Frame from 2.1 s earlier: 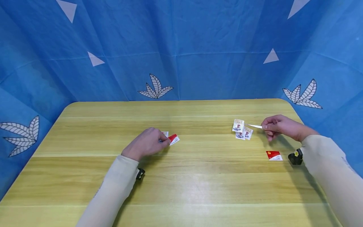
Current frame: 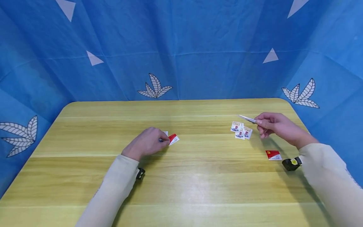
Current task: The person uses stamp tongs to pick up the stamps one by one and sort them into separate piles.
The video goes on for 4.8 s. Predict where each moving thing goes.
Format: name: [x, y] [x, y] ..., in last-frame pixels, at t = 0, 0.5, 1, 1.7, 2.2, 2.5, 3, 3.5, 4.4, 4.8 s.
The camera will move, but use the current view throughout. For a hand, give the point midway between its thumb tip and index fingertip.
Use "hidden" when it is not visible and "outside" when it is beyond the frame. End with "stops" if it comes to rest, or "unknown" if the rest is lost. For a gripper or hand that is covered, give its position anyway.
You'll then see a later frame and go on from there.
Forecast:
metal stamp tongs: [252, 120] [238, 123] [226, 127] [211, 130] [205, 133] [201, 133] [195, 135] [192, 134] [190, 137] [189, 137]
right hand: [255, 122] [243, 125] [231, 129] [217, 132] [209, 134] [206, 134] [199, 136] [198, 135] [195, 137] [194, 137]

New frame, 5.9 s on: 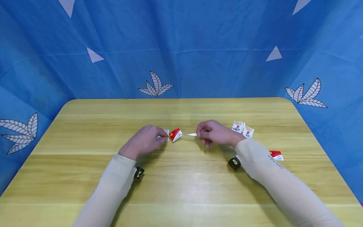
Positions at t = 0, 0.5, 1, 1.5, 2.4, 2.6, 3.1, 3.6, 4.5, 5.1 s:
metal stamp tongs: [194, 134] [206, 133] [221, 133] [241, 132] [262, 139] [270, 142] [291, 153] [302, 164] [310, 172] [315, 168]
red and white flag stamp: [175, 134] [187, 131] [200, 129] [219, 127] [238, 131] [245, 133] [263, 141] [275, 152] [277, 162] [277, 162]
right hand: [199, 135] [211, 134] [226, 134] [246, 135] [268, 141] [276, 145] [296, 156] [306, 167] [314, 176] [319, 172]

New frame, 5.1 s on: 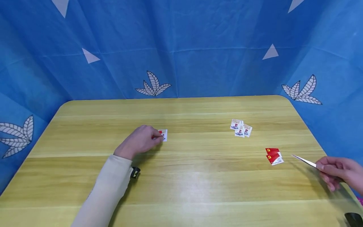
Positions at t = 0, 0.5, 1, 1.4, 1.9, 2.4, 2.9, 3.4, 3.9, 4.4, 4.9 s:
metal stamp tongs: [311, 164] [300, 150] [271, 140] [246, 136] [222, 135] [214, 132] [203, 131] [196, 129] [185, 130] [177, 131] [174, 133]
right hand: [316, 168] [304, 153] [277, 142] [250, 138] [227, 136] [220, 133] [209, 132] [201, 130] [190, 132] [182, 133] [180, 134]

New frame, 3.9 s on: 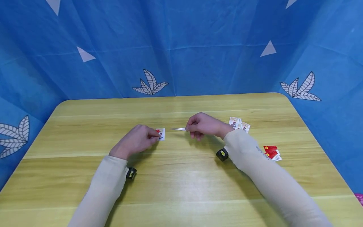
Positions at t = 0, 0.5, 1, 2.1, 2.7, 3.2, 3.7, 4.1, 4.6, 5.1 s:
metal stamp tongs: [183, 129] [175, 130] [172, 132] [170, 133] [172, 130] [180, 127] [197, 124] [206, 124] [215, 126] [230, 127]
red and white flag stamp: [158, 131] [158, 131] [158, 131] [156, 131] [157, 130] [163, 128] [179, 123] [187, 122] [194, 125] [210, 126]
right hand: [188, 130] [180, 132] [178, 133] [175, 133] [177, 130] [185, 127] [202, 124] [211, 125] [220, 126] [236, 128]

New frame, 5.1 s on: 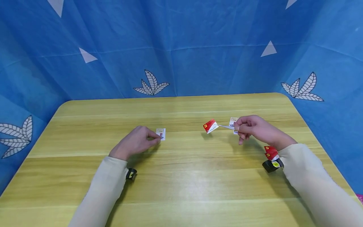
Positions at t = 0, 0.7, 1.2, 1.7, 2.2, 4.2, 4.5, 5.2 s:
metal stamp tongs: [231, 127] [245, 129] [261, 135] [275, 141] [284, 146] [318, 173] [314, 168] [304, 158]
red and white flag stamp: [210, 127] [225, 130] [238, 133] [250, 137] [258, 139] [286, 160] stops
right hand: [236, 128] [251, 131] [267, 137] [279, 144] [288, 150] [318, 174] unknown

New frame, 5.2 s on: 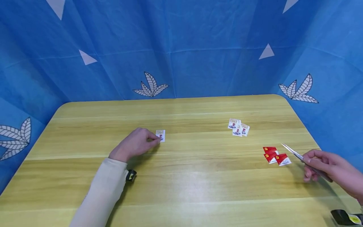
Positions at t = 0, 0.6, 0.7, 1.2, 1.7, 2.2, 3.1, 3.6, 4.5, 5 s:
metal stamp tongs: [302, 158] [261, 144] [255, 142] [231, 137] [217, 136] [202, 135] [181, 137] [177, 136] [176, 136] [180, 135]
right hand: [302, 159] [264, 146] [259, 145] [235, 140] [221, 138] [206, 136] [186, 138] [181, 137] [180, 137] [183, 135]

